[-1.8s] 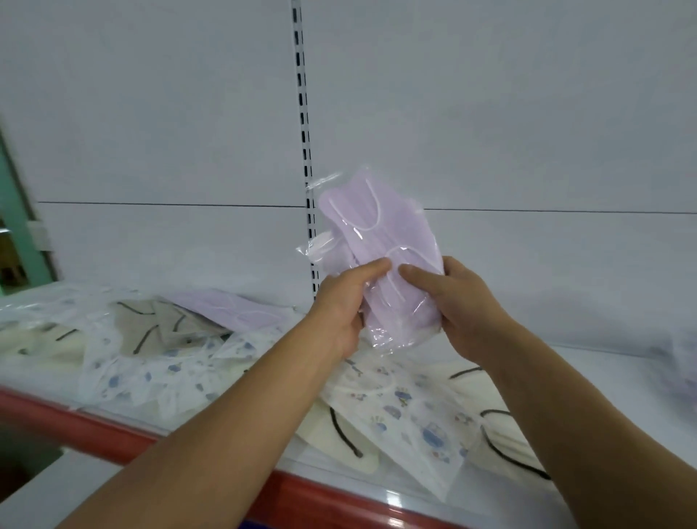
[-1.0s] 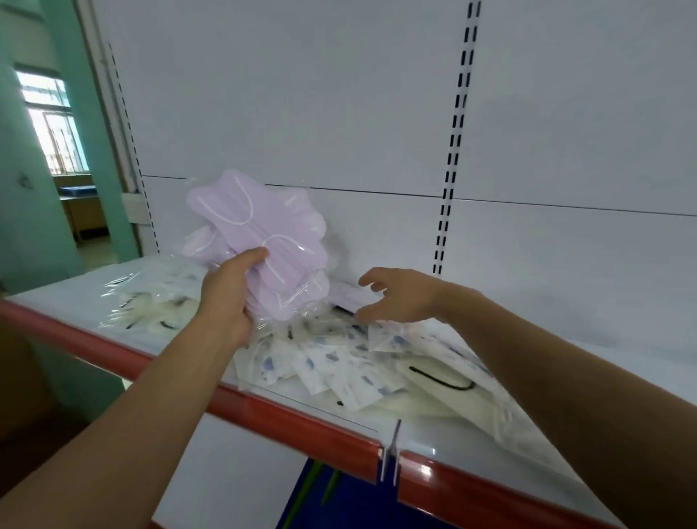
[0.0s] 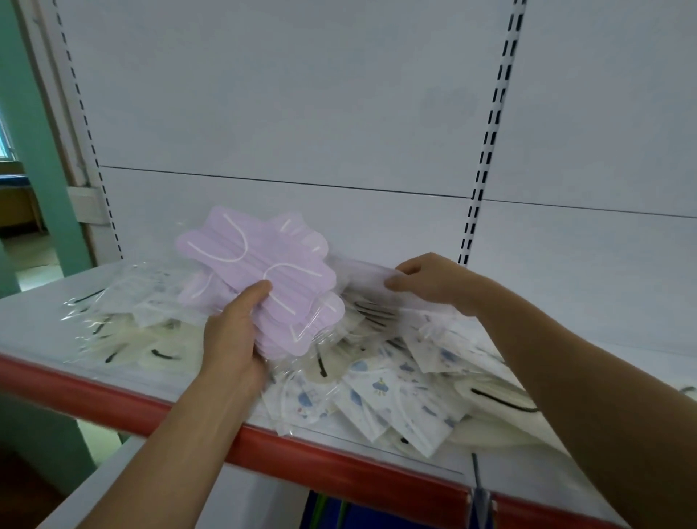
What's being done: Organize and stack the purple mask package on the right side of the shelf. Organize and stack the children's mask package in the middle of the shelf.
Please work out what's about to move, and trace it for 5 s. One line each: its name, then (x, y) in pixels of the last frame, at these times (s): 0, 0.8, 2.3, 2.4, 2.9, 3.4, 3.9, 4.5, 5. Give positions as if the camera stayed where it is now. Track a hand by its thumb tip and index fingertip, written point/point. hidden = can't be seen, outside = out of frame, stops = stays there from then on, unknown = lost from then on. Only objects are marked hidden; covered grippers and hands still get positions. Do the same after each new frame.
bunch of purple mask packets: (265, 278) (310, 229) outside outside stops
single purple mask packet: (376, 281) (372, 195) hidden hidden hidden hidden hidden hidden hidden
stack of patterned children's mask packets: outside outside outside outside outside outside (662, 407) (677, 372) (651, 359)
left hand: (277, 284)/(276, 273) (328, 233)/(316, 231) outside outside outside outside (672, 428)/(582, 353) (659, 396)/(584, 339) (596, 347)/(537, 323)
right hand: (386, 283)/(392, 292) (404, 212)/(397, 233) outside outside outside outside/(668, 356) (666, 377)/(631, 358) (662, 333)/(646, 324) outside/(673, 362)

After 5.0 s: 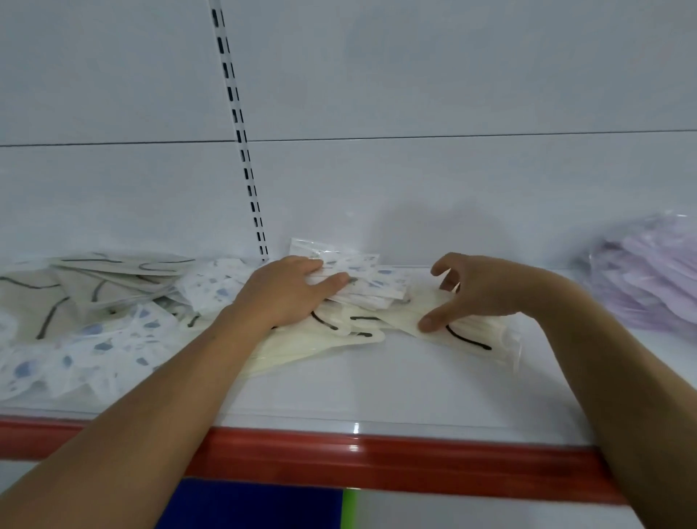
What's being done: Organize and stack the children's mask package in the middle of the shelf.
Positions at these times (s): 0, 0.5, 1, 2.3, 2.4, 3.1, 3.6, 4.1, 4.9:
bunch of cream mask packets with black loops: (457, 325) (490, 326) (491, 352) (58, 487) (52, 477) outside outside outside (15, 279)
bunch of cream mask packets with black loops: (310, 336) (310, 336) (310, 336) (253, 332) (252, 329) (279, 257) (247, 236) (200, 169) hidden
few cream mask packets with black loops: hidden hidden hidden hidden hidden (170, 396) (170, 396) (170, 396) (248, 355)
stack of patterned children's mask packets: (354, 278) (317, 298) stops
left hand: (349, 274)/(325, 260) (322, 240)/(314, 229) (424, 369)/(421, 350) (109, 424)/(112, 389) (108, 415)/(109, 385) (64, 335)/(87, 311) (8, 318)/(12, 299) (14, 281)/(57, 268) (71, 265)/(86, 264)
right hand: (417, 326)/(425, 277) (494, 326)/(498, 294) (478, 365)/(481, 327) (280, 352)/(260, 315) (271, 350)/(257, 310) (328, 242)/(325, 237) (277, 207)/(311, 227) (228, 155)/(235, 192) (307, 356)/(316, 333)

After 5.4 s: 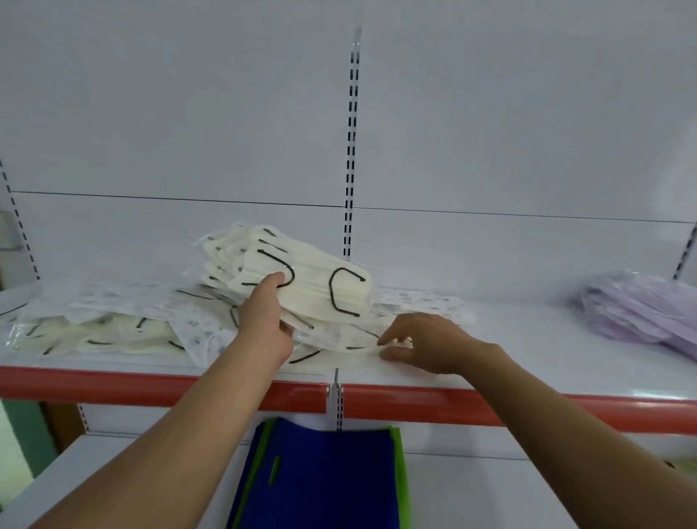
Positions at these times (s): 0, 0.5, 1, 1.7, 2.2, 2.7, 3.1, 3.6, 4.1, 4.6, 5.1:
bunch of cream mask packets with black loops: (294, 278) (262, 267) (324, 270) (254, 277) (261, 272) (317, 259) (475, 288) (556, 319) (560, 334) (562, 328) (562, 328)
few cream mask packets with black loops: (359, 344) (460, 285) (371, 293) hidden hidden hidden hidden hidden hidden hidden hidden
single cream mask packet: hidden hidden hidden hidden (376, 313) (490, 236) hidden hidden hidden hidden hidden
left hand: (292, 275)/(293, 275) (267, 265)/(263, 262) (346, 241)/(372, 270) (274, 280)/(266, 278) (283, 275)/(273, 271) (334, 259)/(321, 263) (481, 267)/(484, 282) (572, 313)/(533, 307) (560, 317)/(516, 301) (560, 313)/(539, 301) (397, 345)/(380, 315)
right hand: (379, 350)/(377, 343) (465, 278)/(472, 284) (368, 281)/(365, 279) (340, 332)/(376, 319) (392, 311)/(395, 312) (545, 211)/(545, 215) (494, 305)/(490, 297) (575, 333)/(561, 316) (577, 331)/(563, 319) (567, 317)/(558, 307) (422, 324)/(408, 291)

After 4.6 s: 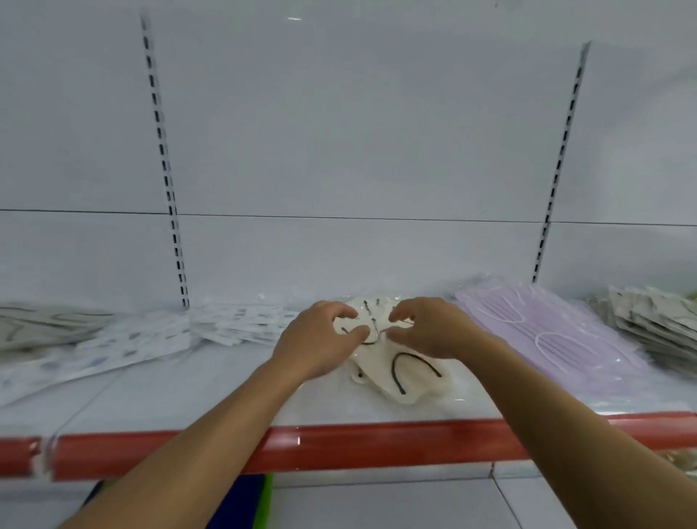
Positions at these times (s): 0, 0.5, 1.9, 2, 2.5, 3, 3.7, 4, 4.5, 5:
stack of patterned children's mask packets: (245, 324) (245, 324) (286, 333) (294, 335) (239, 333) (251, 330) (261, 322) stops
bunch of patterned children's mask packets: (120, 344) (120, 344) (260, 232) (261, 215) (235, 320) hidden hidden hidden hidden hidden
stack of grey-beige mask packets: (44, 327) (44, 327) (44, 327) (44, 327) (44, 327) (44, 327) (44, 327) (44, 327) (27, 330) (30, 316)
left hand: (368, 325)/(358, 312) (153, 379)/(151, 341) (221, 333)/(237, 314) (233, 341)/(244, 306) (192, 324)/(174, 257) (219, 341)/(225, 306) (18, 356)/(29, 346) outside outside outside
right hand: (385, 329)/(386, 318) (233, 347)/(231, 308) (288, 248)/(286, 248) (295, 239)/(294, 238) (208, 335)/(227, 305) (231, 342)/(239, 303) (109, 300)/(112, 291) outside/(14, 301) outside/(4, 318) (10, 319)/(10, 319)

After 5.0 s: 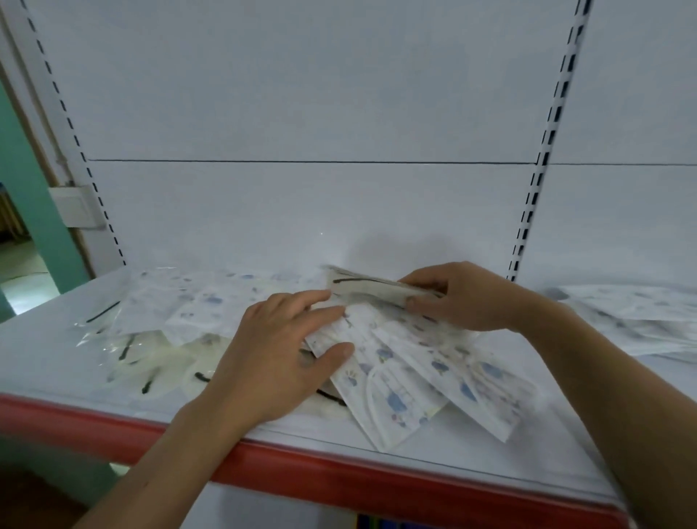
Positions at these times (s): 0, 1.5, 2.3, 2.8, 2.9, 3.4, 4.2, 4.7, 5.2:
stack of grey-beige mask packets: (381, 290) (62, 283) (85, 284) (81, 285) (76, 284) (181, 242) (422, 282) (439, 296) (665, 290)
bunch of patterned children's mask packets: (397, 371) (324, 317) (372, 309) (362, 297) (356, 295) (456, 233) (613, 281) (510, 284) (510, 284)
left hand: (352, 347)/(348, 308) (89, 275)/(113, 262) (113, 276)/(122, 265) (110, 278)/(110, 269) (106, 277)/(107, 267) (192, 237)/(216, 220) (459, 278)/(467, 259) (480, 291)/(474, 274) outside
right hand: (403, 299)/(392, 297) (291, 344)/(267, 317) (349, 362)/(371, 303) (343, 324)/(339, 285) (345, 317)/(339, 300) (468, 236)/(464, 228) outside/(661, 274) (661, 328)/(629, 289) outside

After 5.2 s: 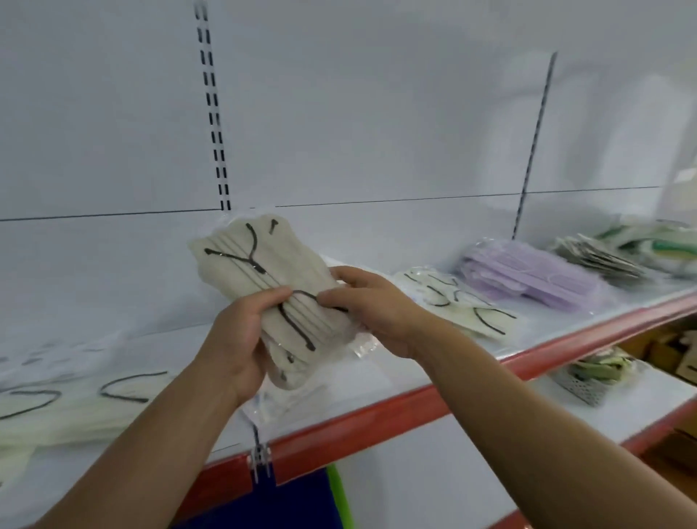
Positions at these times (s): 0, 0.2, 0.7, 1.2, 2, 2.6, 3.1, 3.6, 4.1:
stack of grey-beige mask packets: (278, 292) (357, 290) (541, 259) (652, 230) (643, 259) hidden hidden hidden hidden
single patterned children's mask packet: (278, 401) (278, 401) (278, 401) (278, 401) (278, 401) (278, 401) (246, 389) (229, 328) (276, 327)
bunch of cream mask packets with black loops: (87, 401) (87, 401) (87, 401) (87, 401) (87, 401) (87, 401) (87, 401) (87, 401) (118, 405)
left hand: (291, 285)/(303, 281) (368, 283)/(375, 280) (544, 264)/(541, 256) (647, 240)/(620, 218) (650, 248)/(643, 248) (445, 356)/(431, 350) (213, 473)/(191, 442) (128, 402)/(125, 377) (169, 374)/(169, 364)
right hand: (319, 296)/(312, 284) (394, 296)/(387, 282) (578, 266)/(568, 255) (675, 235)/(669, 228) (643, 233)/(633, 226) (392, 305)/(376, 297) (259, 403)/(264, 368) (220, 331)/(221, 340) (237, 292)/(244, 281)

